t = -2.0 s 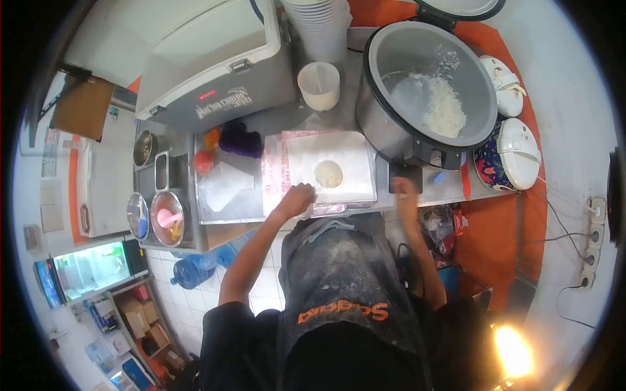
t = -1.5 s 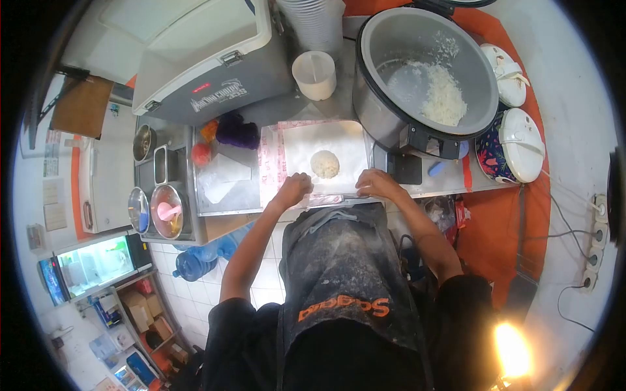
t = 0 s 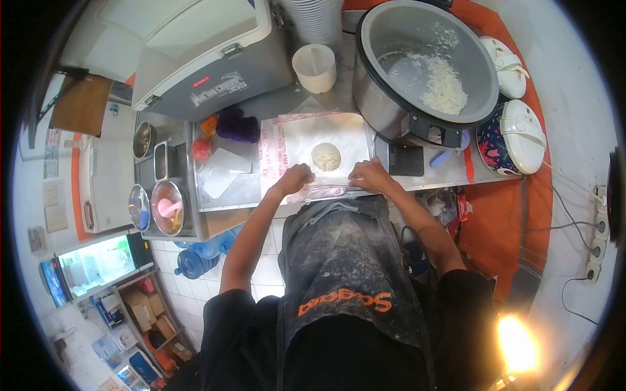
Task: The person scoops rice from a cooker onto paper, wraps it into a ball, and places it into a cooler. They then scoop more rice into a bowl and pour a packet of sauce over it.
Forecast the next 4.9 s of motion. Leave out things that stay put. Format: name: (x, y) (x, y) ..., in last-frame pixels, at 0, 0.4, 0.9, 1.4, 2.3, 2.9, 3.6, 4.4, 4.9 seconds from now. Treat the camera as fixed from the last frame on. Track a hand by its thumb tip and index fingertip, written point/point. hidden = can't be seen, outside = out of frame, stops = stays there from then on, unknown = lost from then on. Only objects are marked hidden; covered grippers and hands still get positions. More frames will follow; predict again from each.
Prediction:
left hand: (310, 176)/(311, 176) (309, 177)/(311, 175) (309, 180)/(310, 177) (308, 188)/(307, 181) (299, 178)/(293, 169) (285, 189)/(285, 189) stops
right hand: (352, 181)/(353, 177) (338, 181)/(339, 178) (331, 184)/(332, 179) (331, 183)/(332, 179) (332, 182)/(333, 180) (300, 191)/(298, 184) (295, 189)/(295, 185) stops

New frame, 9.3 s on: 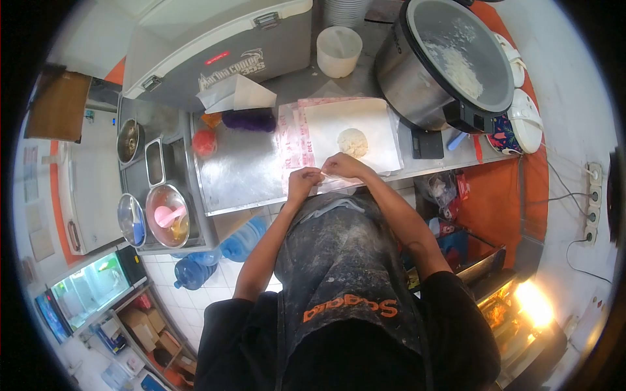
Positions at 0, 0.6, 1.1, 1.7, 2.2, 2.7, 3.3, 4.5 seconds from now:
white rice wrapping paper: (352, 139) (352, 139) (352, 139) (353, 138) (353, 138) (353, 138) (351, 133) (360, 127)
left hand: (320, 173)/(320, 169) (320, 174)/(321, 170) (321, 173)/(320, 171) (321, 173)/(320, 170) (321, 173)/(320, 170) (323, 167)/(321, 161) (321, 159)/(316, 158) (373, 172)/(361, 143)
right hand: (325, 168)/(324, 167) (324, 168)/(324, 167) (326, 171)/(325, 168) (327, 174)/(325, 171) (326, 173)/(325, 170) (326, 167)/(327, 163) (379, 151)/(380, 149) (392, 138)/(400, 138)

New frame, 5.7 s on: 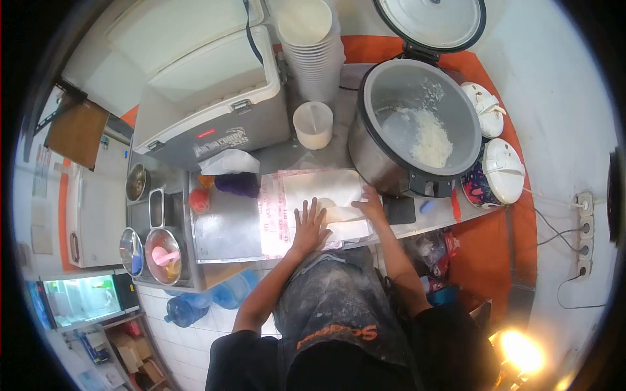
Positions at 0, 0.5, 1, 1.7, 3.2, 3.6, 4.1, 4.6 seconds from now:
white rice wrapping paper: (327, 196) (327, 196) (327, 199) (328, 203) (331, 213) (327, 209) (333, 210) (339, 210)
left hand: (330, 229)/(323, 207) (329, 231)/(325, 209) (323, 226)/(322, 204) (318, 196)/(317, 194) (325, 203)/(327, 198) (317, 182)/(317, 181) (333, 200)/(332, 197) (345, 198)/(343, 194)
right hand: (352, 201)/(362, 185) (345, 186)/(351, 176) (341, 186)/(340, 181) (352, 191)/(361, 174) (355, 193)/(362, 183) (352, 180)/(353, 175) (357, 188)/(355, 179) (358, 188)/(357, 178)

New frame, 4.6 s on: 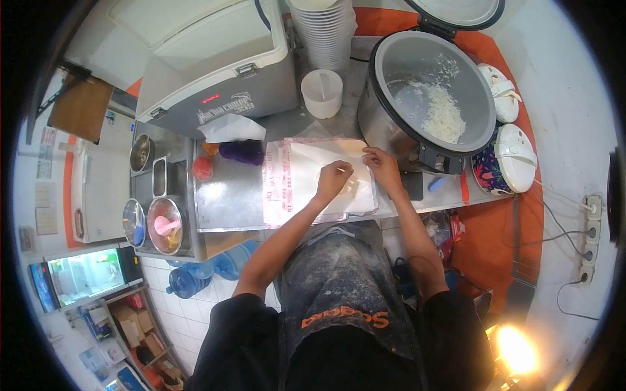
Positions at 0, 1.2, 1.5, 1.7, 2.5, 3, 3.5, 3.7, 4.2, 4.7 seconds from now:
white rice wrapping paper: (344, 180) (340, 179) (342, 179) (341, 179) (340, 187) (340, 187) (336, 185) (337, 189) (328, 186) (326, 185)
left hand: (351, 168)/(349, 164) (347, 175)/(351, 175) (350, 174)/(354, 175) (345, 174)/(348, 174) (328, 184)/(328, 181) (327, 185)/(328, 181) (321, 173)/(323, 169) (323, 184)/(324, 180) (301, 172)/(299, 168) (318, 210)/(318, 205)
right hand: (365, 158)/(365, 148) (357, 178)/(357, 174) (360, 176)/(362, 173) (362, 175)/(365, 173) (371, 173)/(373, 168) (373, 173)/(375, 169) (364, 180)/(370, 173) (361, 177)/(369, 161) (345, 162)/(344, 154) (330, 171)/(327, 169)

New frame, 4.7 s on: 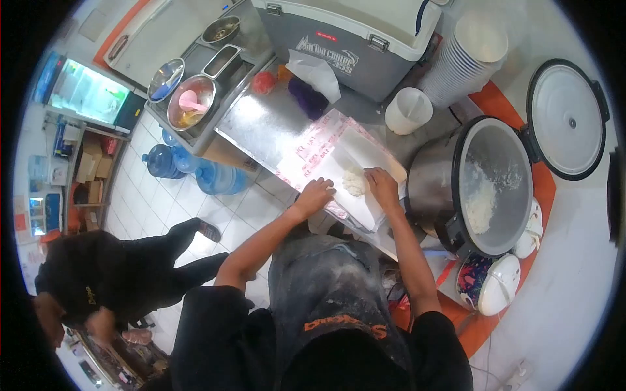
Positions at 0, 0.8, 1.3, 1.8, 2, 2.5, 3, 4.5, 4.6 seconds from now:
white rice wrapping paper: (355, 181) (362, 185) (359, 184) (360, 182) (360, 182) (339, 167) (310, 138) (199, 61) (199, 61)
steel bowl with pink scoop: (192, 103) (192, 103) (192, 103) (192, 103) (192, 103) (192, 103) (192, 104) (251, 103) (251, 103)
folded white paper sheet: hidden hidden hidden (355, 205) (355, 205) (355, 205) (355, 205) (345, 182) (345, 180)
left hand: (331, 195)/(334, 191) (337, 188)/(335, 184) (337, 186)/(335, 183) (343, 186)/(342, 182) (345, 184)/(344, 183) (303, 151)/(299, 148) (191, 124)/(190, 125) (265, 129)/(272, 109) (267, 129)/(273, 112)
right hand: (368, 173)/(367, 170) (365, 199)/(371, 190) (367, 192)/(370, 190) (371, 187)/(374, 186) (368, 186)/(374, 183) (364, 183)/(368, 180) (364, 170)/(368, 168) (270, 119)/(279, 112) (268, 119)/(280, 114)

